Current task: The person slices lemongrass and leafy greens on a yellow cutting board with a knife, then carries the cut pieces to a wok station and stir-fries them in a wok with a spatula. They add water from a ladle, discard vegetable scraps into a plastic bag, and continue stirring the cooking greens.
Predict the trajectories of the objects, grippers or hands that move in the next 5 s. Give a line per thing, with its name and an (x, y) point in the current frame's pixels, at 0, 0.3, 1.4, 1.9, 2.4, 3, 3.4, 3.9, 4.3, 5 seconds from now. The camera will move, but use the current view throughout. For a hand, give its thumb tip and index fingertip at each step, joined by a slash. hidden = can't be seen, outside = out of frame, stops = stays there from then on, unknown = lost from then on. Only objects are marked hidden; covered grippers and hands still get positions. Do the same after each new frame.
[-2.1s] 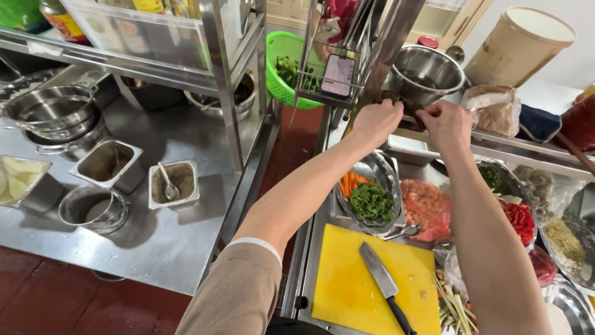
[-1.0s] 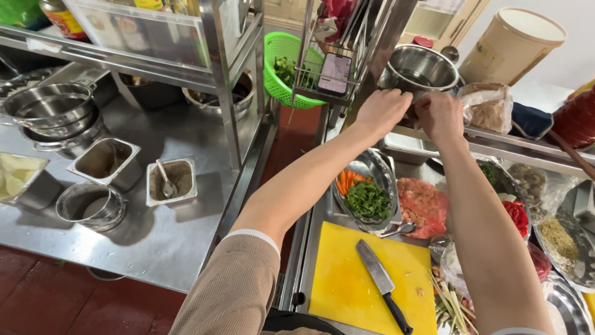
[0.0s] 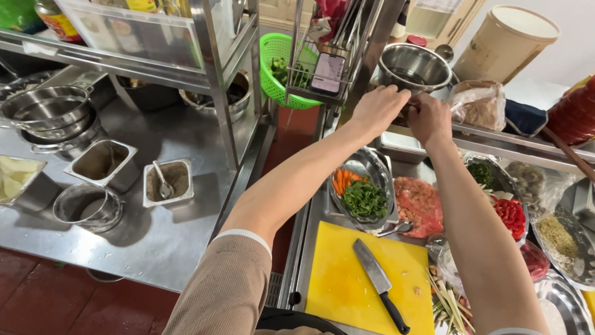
left hand: (394, 105)/(399, 99) (399, 114)/(406, 109) unknown
right hand: (414, 108)/(412, 106) (416, 124)/(420, 107) outside outside outside outside outside outside/(212, 330) (248, 307)/(250, 302) (306, 251)/(306, 249)

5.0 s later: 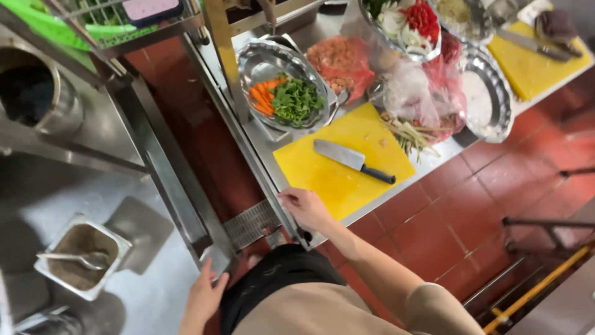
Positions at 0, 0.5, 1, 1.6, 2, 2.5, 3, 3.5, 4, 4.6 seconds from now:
black-handled kitchen knife: (353, 161) (353, 161) (353, 161) (342, 162) (324, 171) (332, 155) stops
oval scalloped steel platter: (482, 95) (482, 95) (486, 84) (482, 112) (386, 166) (386, 161) stops
whitish plastic bag: (409, 91) (409, 91) (409, 91) (409, 91) (409, 91) (403, 84) (420, 84) (406, 95) (409, 107) (392, 109)
left hand: (226, 274)/(207, 257) (244, 247)/(237, 230) (317, 182)/(310, 173) (372, 185)/(375, 174) (346, 202)/(349, 193) (392, 142)/(387, 138) (419, 62)/(411, 59) (411, 89)/(405, 68) (417, 103)/(411, 94) (385, 79)/(381, 87)
right hand: (283, 199)/(281, 195) (353, 152)/(353, 152) (490, 123)/(519, 131) (514, 156)/(510, 152) (437, 175)/(434, 179) (426, 81)/(436, 66) (462, 56)/(446, 52) (428, 79)/(424, 77) (445, 93)/(438, 91) (485, 78)/(479, 91)

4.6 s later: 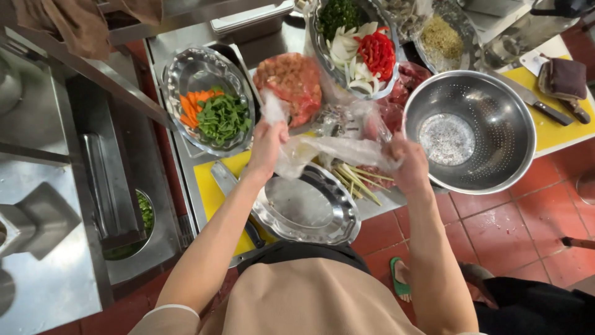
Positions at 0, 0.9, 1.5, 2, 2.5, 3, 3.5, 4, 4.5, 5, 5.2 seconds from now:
whitish plastic bag: (311, 151) (340, 164) (327, 167) (316, 194) (313, 179) (311, 198) (319, 170) (314, 169) (275, 182) (282, 181) (301, 164)
clear plastic bag: (349, 119) (349, 119) (349, 119) (349, 119) (349, 119) (349, 119) (349, 119) (349, 119) (349, 119) (360, 116) (360, 122)
mixed chopped ingredients with chili: hidden hidden hidden (326, 181) (316, 189) (314, 194) (311, 199) (315, 214) stops
left hand: (287, 122)/(288, 128) (316, 148)/(315, 144) (287, 128)/(304, 130) (296, 178)/(299, 169) (296, 157)/(301, 166) (287, 192)/(293, 185) (305, 190)/(298, 179) (311, 192)/(303, 160) (272, 170)/(263, 164) (292, 164)/(269, 160) (307, 140)/(313, 151)
right hand: (406, 141)/(399, 154) (377, 173)/(371, 168) (380, 166)/(374, 164) (356, 159)/(348, 161) (335, 179)/(332, 174) (332, 192)/(330, 174) (337, 171)/(331, 168) (323, 170)/(318, 162) (305, 173)/(311, 157) (338, 134)/(339, 128) (312, 158)/(310, 149)

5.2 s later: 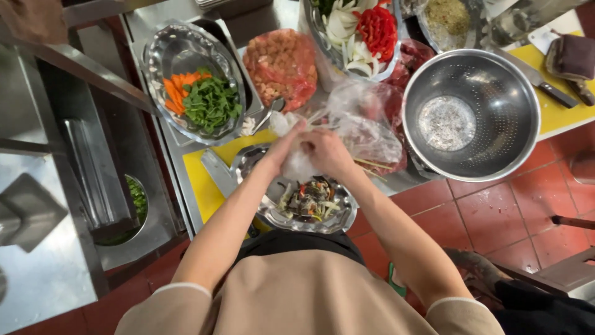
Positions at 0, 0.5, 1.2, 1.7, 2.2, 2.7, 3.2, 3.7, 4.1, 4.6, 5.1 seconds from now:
whitish plastic bag: (296, 149) (287, 139) (249, 165) (234, 187) (255, 194) (230, 191) (204, 196) (226, 196) (408, 191) outside outside
clear plastic bag: (358, 126) (334, 114) (289, 174) (285, 177) (275, 173) (259, 175) (237, 156) (273, 158) (455, 147) outside outside
left hand: (300, 125)/(307, 136) (287, 115)/(298, 117) (269, 162)/(275, 138) (245, 181)/(240, 163) (275, 182)/(265, 151) (240, 167)/(234, 159) (189, 170)/(215, 159) (211, 171)/(237, 158) (398, 163)/(416, 168) outside outside
right hand: (306, 145)/(304, 135) (346, 141)/(348, 141) (315, 113)/(328, 94) (305, 136)/(298, 126) (289, 141)/(278, 132) (297, 156)/(297, 153) (301, 133)/(304, 129) (310, 175)/(314, 150) (408, 221)/(431, 185) outside unknown

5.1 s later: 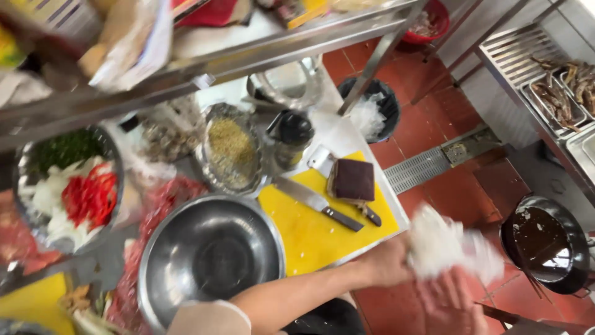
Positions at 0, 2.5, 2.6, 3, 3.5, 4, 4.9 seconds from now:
left hand: (417, 269)/(422, 248) outside outside outside outside outside outside

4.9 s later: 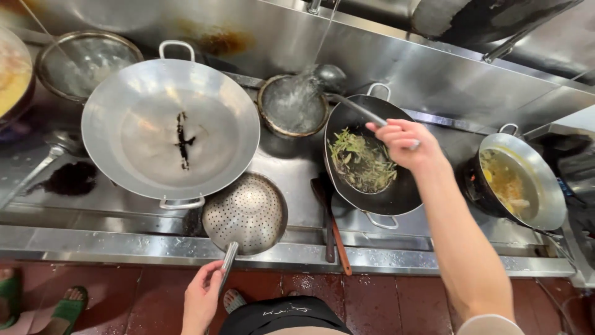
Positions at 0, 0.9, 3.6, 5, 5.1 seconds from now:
oval scalloped steel platter: hidden hidden outside (445, 152) (448, 149)
long steel ladle: (363, 110) (437, 155) hidden (296, 220) (296, 220)
mixed chopped ingredients with chili: hidden hidden outside (374, 168) (374, 168)
left hand: (219, 272)/(222, 263) outside/(256, 333) outside (313, 311)/(296, 292) (312, 312)/(294, 293)
right hand: (389, 121)/(372, 123) (433, 236)/(448, 208) unknown

